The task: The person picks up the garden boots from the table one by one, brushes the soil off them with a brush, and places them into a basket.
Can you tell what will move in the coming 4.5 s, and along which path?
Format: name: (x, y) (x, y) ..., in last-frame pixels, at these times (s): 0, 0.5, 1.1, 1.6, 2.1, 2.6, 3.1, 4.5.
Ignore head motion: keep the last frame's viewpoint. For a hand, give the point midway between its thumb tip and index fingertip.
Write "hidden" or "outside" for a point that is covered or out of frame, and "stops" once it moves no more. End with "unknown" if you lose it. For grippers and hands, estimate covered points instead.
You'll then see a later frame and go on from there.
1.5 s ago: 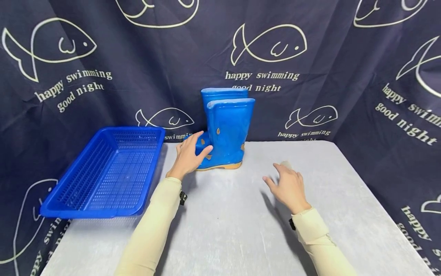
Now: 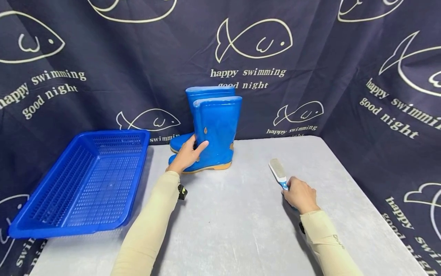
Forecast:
blue rubber garden boot: (214, 138) (214, 137) (217, 140) (219, 146) (224, 154) (225, 158) (224, 165) (234, 180)
white scrub brush with blue handle: (281, 177) (285, 177) (287, 180) (289, 178) (296, 170) (298, 164) (292, 161) (267, 172)
left hand: (208, 136) (210, 141) (210, 142) (213, 145) (214, 153) (217, 157) (218, 160) (226, 173)
right hand: (291, 190) (291, 192) (291, 192) (291, 186) (296, 175) (296, 167) (290, 161) (268, 167)

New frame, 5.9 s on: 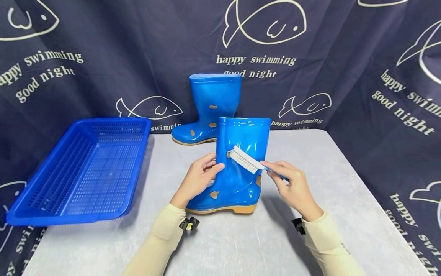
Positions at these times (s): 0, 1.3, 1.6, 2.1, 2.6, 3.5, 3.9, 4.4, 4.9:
white scrub brush with blue handle: (256, 164) (259, 160) (251, 155) (254, 165) (252, 159) (249, 159) (253, 175) (259, 171) (246, 178)
right hand: (270, 169) (273, 166) (266, 160) (270, 170) (267, 163) (264, 164) (269, 180) (277, 178) (261, 182)

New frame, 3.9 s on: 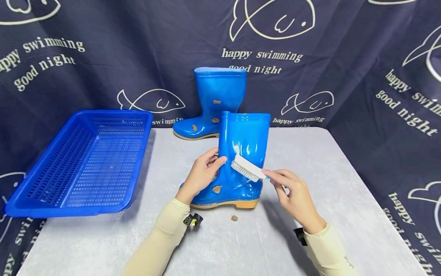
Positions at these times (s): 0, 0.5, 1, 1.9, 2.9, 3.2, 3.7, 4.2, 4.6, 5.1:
white scrub brush with blue handle: (258, 172) (264, 168) (251, 174) (244, 189) (246, 186) (239, 181) (245, 192) (243, 187) (251, 197) (285, 174)
right hand: (274, 177) (282, 175) (266, 179) (261, 190) (264, 189) (255, 184) (261, 194) (258, 191) (268, 200) (300, 181)

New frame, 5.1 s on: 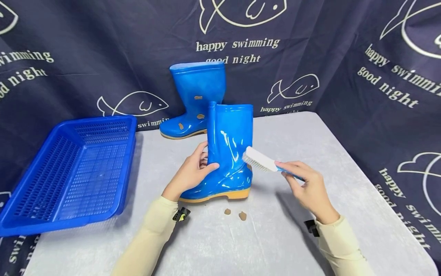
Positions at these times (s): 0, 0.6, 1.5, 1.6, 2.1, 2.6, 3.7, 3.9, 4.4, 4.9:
white scrub brush with blue handle: (269, 164) (275, 160) (273, 160) (271, 161) (274, 173) (271, 171) (277, 172) (271, 163) (273, 175) (272, 171)
right hand: (285, 170) (289, 166) (286, 168) (284, 166) (290, 177) (285, 176) (290, 178) (285, 169) (287, 178) (284, 174)

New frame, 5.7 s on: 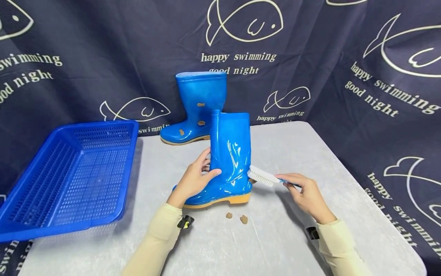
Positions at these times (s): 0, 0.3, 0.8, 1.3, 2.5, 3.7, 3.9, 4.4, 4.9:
blue rubber garden boot: (227, 163) (227, 163) (227, 162) (228, 162) (237, 166) (238, 129) (239, 128) (231, 141) (221, 138)
white scrub brush with blue handle: (272, 178) (277, 187) (272, 182) (274, 190) (289, 180) (282, 185) (281, 184) (281, 184) (273, 183)
left hand: (219, 159) (220, 159) (219, 158) (221, 158) (258, 114) (240, 92) (245, 80) (228, 87) (218, 89)
right hand: (285, 182) (290, 189) (285, 184) (287, 192) (301, 185) (295, 188) (295, 188) (294, 188) (284, 185)

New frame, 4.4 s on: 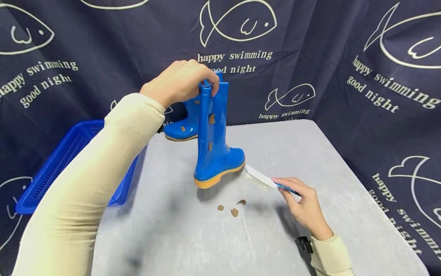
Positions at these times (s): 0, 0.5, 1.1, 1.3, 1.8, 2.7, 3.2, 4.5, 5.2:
blue rubber garden boot: (214, 140) (205, 136) (215, 143) (212, 146) (205, 151) stops
white scrub brush with blue handle: (269, 182) (261, 180) (258, 176) (254, 175) (241, 172) (234, 156) (222, 137) (217, 141) (219, 145)
left hand: (210, 89) (200, 91) (208, 100) (202, 104) (188, 116) (188, 138) (186, 142) stops
right hand: (282, 186) (272, 183) (270, 180) (266, 178) (253, 173) (246, 159) (236, 141) (229, 144) (232, 147)

